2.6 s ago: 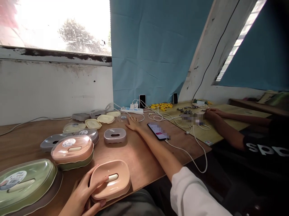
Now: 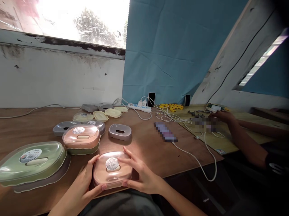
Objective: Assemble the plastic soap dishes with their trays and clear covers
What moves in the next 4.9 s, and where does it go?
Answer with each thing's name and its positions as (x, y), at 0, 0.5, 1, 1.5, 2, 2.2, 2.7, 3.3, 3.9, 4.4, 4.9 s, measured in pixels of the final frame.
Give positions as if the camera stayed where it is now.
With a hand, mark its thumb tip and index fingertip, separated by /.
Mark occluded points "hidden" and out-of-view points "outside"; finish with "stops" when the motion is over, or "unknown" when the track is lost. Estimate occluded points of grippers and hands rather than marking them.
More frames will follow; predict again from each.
pink soap dish: (113, 171) (113, 172) (114, 167) (136, 138) (141, 132) stops
clear cover with sticker: (113, 167) (112, 167) (114, 163) (136, 134) (141, 129) stops
cream soap dish base: (101, 116) (101, 116) (101, 116) (101, 116) (101, 116) (101, 116) (110, 119) (113, 163) (114, 166) stops
left hand: (102, 178)/(101, 157) (102, 178)/(99, 157) (102, 174)/(100, 154) (103, 178)/(107, 164) (103, 178)/(108, 166) (103, 178)/(107, 166) (104, 179)/(108, 166) (100, 179)/(107, 157) (94, 179)/(108, 162) stops
right hand: (124, 188)/(118, 160) (124, 193)/(119, 157) (123, 185)/(121, 154) (141, 144)/(145, 130) (111, 134)/(110, 130) (105, 126)/(105, 122) (113, 122)/(112, 119) (118, 139)/(119, 145) (114, 121)/(116, 121) (115, 118)/(116, 115) (115, 118)/(116, 114)

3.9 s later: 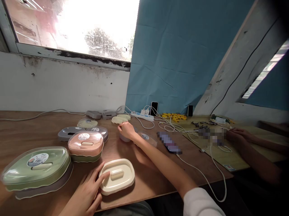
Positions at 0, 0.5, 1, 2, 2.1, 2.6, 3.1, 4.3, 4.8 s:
cream soap dish base: (117, 176) (117, 176) (117, 176) (117, 176) (117, 176) (119, 176) (121, 186) (138, 180) (138, 180)
cream soap dish base: (119, 120) (119, 120) (117, 120) (114, 124) (114, 124) (136, 133) (139, 161) (153, 141) (153, 141)
clear cover with sticker: hidden hidden hidden hidden hidden (123, 138) (116, 177) (116, 179) (116, 180)
left hand: (95, 190)/(110, 172) (95, 191)/(110, 174) (96, 192)/(111, 173) (101, 192)/(112, 172) (101, 192)/(112, 172) (105, 191)/(112, 176) (105, 191)/(107, 167) (99, 184)/(105, 163) (103, 195)/(105, 163)
right hand: (118, 128)/(119, 129) (119, 126)/(120, 123) (119, 126)/(120, 122) unknown

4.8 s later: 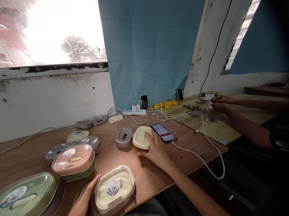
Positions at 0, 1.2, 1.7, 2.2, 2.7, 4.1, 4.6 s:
cream soap dish base: (115, 190) (115, 190) (115, 190) (115, 190) (115, 190) (111, 209) (111, 207)
clear cover with sticker: (113, 188) hidden (88, 180) (81, 181) (103, 186) (111, 185) (112, 189)
gray slotted soap tray: (124, 137) (123, 136) (117, 141) (113, 180) (113, 195) stops
right hand: (140, 150)/(145, 133) (119, 151)/(116, 142) (122, 149)/(119, 148) (130, 177)/(127, 179) (133, 204)/(128, 188) (129, 205)/(120, 173) (129, 199)/(123, 173)

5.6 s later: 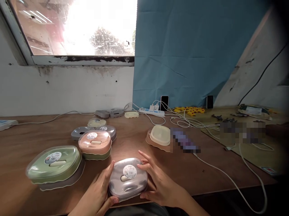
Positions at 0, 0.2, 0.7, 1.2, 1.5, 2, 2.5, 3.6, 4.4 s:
cream soap dish base: (128, 188) (128, 178) (131, 171) (128, 151) stops
cream soap dish base: (160, 135) (160, 135) (160, 135) (160, 135) (160, 135) (160, 135) (160, 135) (137, 172) (135, 172)
clear cover with sticker: (128, 175) (128, 167) (132, 159) (128, 141) stops
gray slotted soap tray: (128, 180) (128, 171) (131, 164) (128, 145) stops
left hand: (115, 192)/(113, 163) (109, 180)/(109, 159) (113, 184)/(118, 169) (113, 186)/(121, 169) (113, 185)/(121, 168) (113, 185)/(121, 167) (113, 185)/(121, 169) (99, 178)/(112, 169) (89, 133)/(89, 130)
right hand: (141, 196)/(138, 169) (141, 185)/(139, 165) (146, 194)/(148, 195) (141, 187)/(133, 171) (141, 185)/(134, 175) (141, 183)/(139, 178) (150, 162)/(148, 158) (159, 173)/(138, 160) (157, 170)/(140, 157)

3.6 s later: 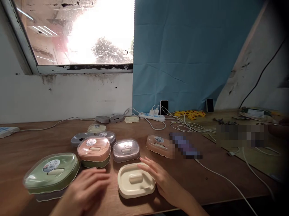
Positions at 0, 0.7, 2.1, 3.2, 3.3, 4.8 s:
cream soap dish base: (136, 180) (135, 180) (137, 196) (136, 198) (136, 198) (135, 196)
gray slotted soap tray: (81, 139) (86, 135) (134, 177) (135, 183) stops
left hand: (97, 186)/(110, 177) (88, 139)/(89, 136) (132, 187)/(133, 187) (126, 198)/(129, 167) (127, 197)/(129, 168) (106, 127)/(107, 124)
right hand: (159, 181)/(138, 167) (157, 178)/(140, 164) (149, 196)/(143, 160) (152, 204)/(141, 165) (153, 205)/(140, 165) (149, 209)/(140, 163)

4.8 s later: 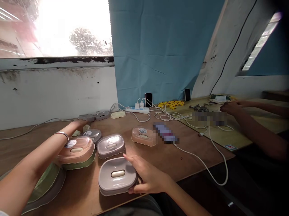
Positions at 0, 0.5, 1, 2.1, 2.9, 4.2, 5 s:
cream soap dish base: (118, 187) (118, 187) (118, 186) (115, 180) (113, 150) stops
gray slotted soap tray: (118, 175) (118, 175) (118, 176) (115, 171) (112, 145) stops
clear cover with sticker: (81, 129) (77, 130) (116, 165) (115, 166) (112, 141) stops
left hand: (90, 126)/(91, 122) (84, 125)/(85, 121) (111, 182)/(125, 147) (106, 182)/(99, 170) (107, 181)/(111, 166) (108, 181)/(112, 167) (105, 188)/(120, 184)
right hand: (131, 196)/(123, 156) (132, 196)/(123, 156) (130, 195)/(128, 148) (129, 181)/(125, 158) (129, 184)/(121, 166) (128, 182)/(121, 167) (137, 178)/(134, 189)

